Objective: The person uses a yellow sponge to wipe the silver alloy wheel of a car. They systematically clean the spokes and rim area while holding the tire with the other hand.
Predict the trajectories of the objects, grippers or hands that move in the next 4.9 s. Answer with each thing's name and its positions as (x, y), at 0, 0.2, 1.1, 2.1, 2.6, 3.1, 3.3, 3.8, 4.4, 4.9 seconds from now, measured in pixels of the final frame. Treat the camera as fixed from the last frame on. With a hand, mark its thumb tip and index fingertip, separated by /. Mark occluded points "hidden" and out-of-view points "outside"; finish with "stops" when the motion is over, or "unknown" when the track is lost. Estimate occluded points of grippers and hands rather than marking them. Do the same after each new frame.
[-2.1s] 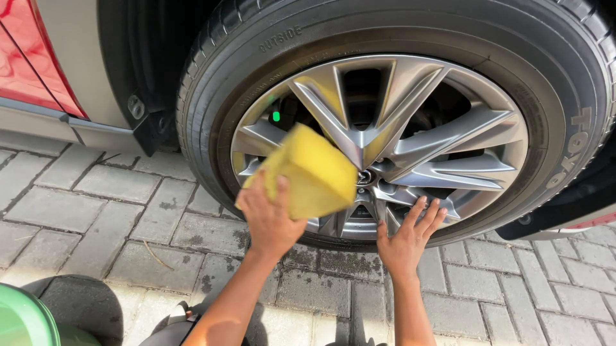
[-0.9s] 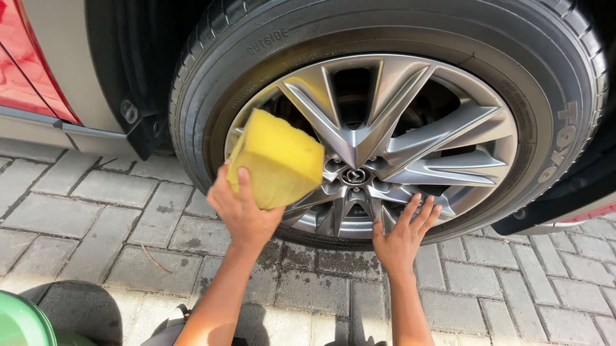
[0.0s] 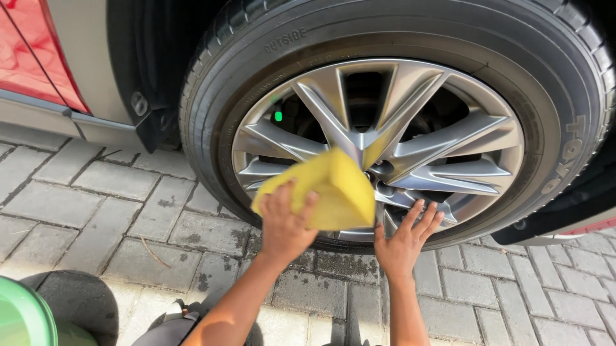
yellow sponge: (322, 192) (329, 202) (313, 184) (282, 156) (324, 202) (305, 178) (327, 201) (297, 167) (279, 153) (333, 198)
left hand: (311, 204)/(317, 191) (317, 210)/(337, 202) (297, 196)/(311, 184) (279, 179)/(249, 164) (306, 205)/(338, 204) (296, 194)/(285, 182) (311, 214)/(324, 204) (292, 187)/(269, 171) (284, 178)/(244, 165) (317, 212)/(327, 200)

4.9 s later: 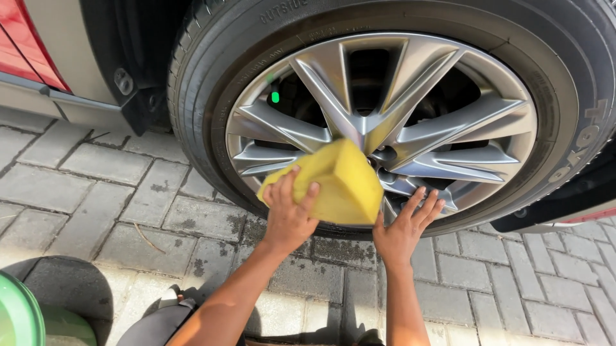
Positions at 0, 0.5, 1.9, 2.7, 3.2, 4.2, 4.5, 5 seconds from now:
yellow sponge: (329, 185) (310, 166) (310, 168) (319, 177) (317, 166) (312, 155) (312, 152) (298, 140)
left hand: (313, 198)/(323, 187) (297, 191)/(287, 174) (289, 178)/(305, 171) (301, 187)/(326, 183) (303, 186)/(302, 170) (300, 177)/(293, 159) (314, 182)/(282, 162) (295, 165)/(260, 147)

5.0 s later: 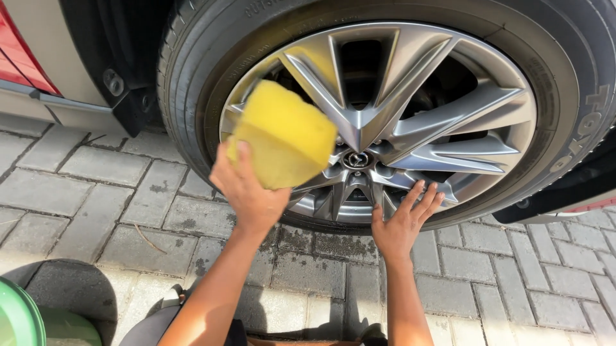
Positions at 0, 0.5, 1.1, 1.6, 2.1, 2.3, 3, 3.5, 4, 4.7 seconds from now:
yellow sponge: (283, 135) (333, 188) (334, 194) (298, 143) (262, 128) (291, 143) (288, 141) (276, 132) (335, 188) (331, 186)
left hand: (283, 160)/(243, 142) (322, 202)/(338, 184) (326, 207)/(351, 193) (296, 170)/(264, 146) (281, 159)/(224, 146) (302, 168)/(255, 151) (292, 167)/(252, 148) (281, 159)/(237, 143) (329, 202)/(337, 181) (321, 198)/(338, 187)

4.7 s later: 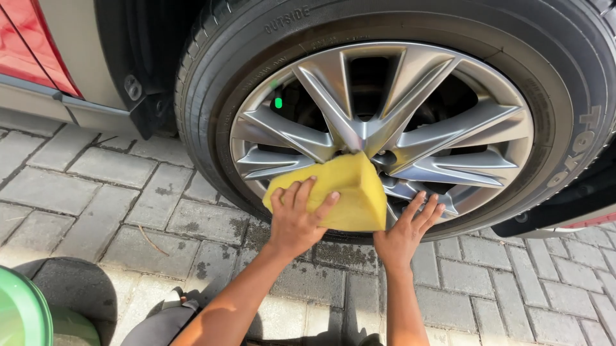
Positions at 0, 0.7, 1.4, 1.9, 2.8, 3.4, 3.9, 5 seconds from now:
yellow sponge: (334, 194) (332, 192) (324, 184) (278, 144) (300, 157) (275, 140) (313, 172) (310, 162)
left hand: (324, 206)/(341, 195) (324, 206)/(338, 193) (320, 199)/(322, 180) (287, 171)/(242, 151) (302, 183)/(268, 162) (282, 168)/(238, 148) (305, 187)/(309, 170) (308, 186)/(283, 161)

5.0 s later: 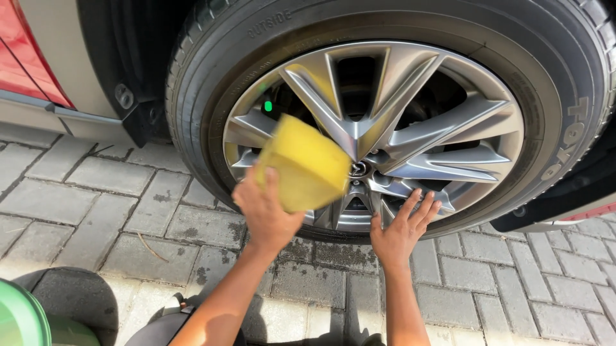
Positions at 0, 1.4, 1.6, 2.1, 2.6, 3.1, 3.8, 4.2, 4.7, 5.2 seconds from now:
yellow sponge: (301, 164) (303, 161) (327, 191) (294, 158) (263, 142) (313, 181) (320, 187) (287, 155) (275, 144) (322, 191)
left hand: (302, 189)/(273, 165) (303, 186)/(276, 165) (318, 204)/(327, 188) (288, 179)/(266, 162) (272, 169)/(228, 153) (298, 192)/(318, 178) (309, 197)/(322, 182) (291, 178)/(256, 160) (271, 168)/(240, 152) (308, 200)/(330, 191)

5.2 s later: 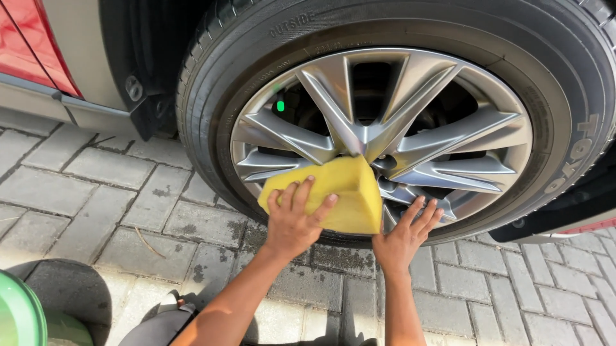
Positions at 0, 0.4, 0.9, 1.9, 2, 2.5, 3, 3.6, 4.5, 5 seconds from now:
yellow sponge: (328, 196) (290, 156) (300, 159) (283, 154) (317, 177) (290, 150) (337, 201) (267, 140) (276, 147) (338, 202)
left hand: (313, 204)/(338, 196) (290, 180)/(259, 162) (290, 180)/(281, 164) (292, 180)/(248, 163) (307, 192)/(305, 175) (285, 175)/(257, 156) (321, 211)/(348, 204) (276, 166)/(237, 150) (283, 171)/(240, 155) (323, 210)/(350, 202)

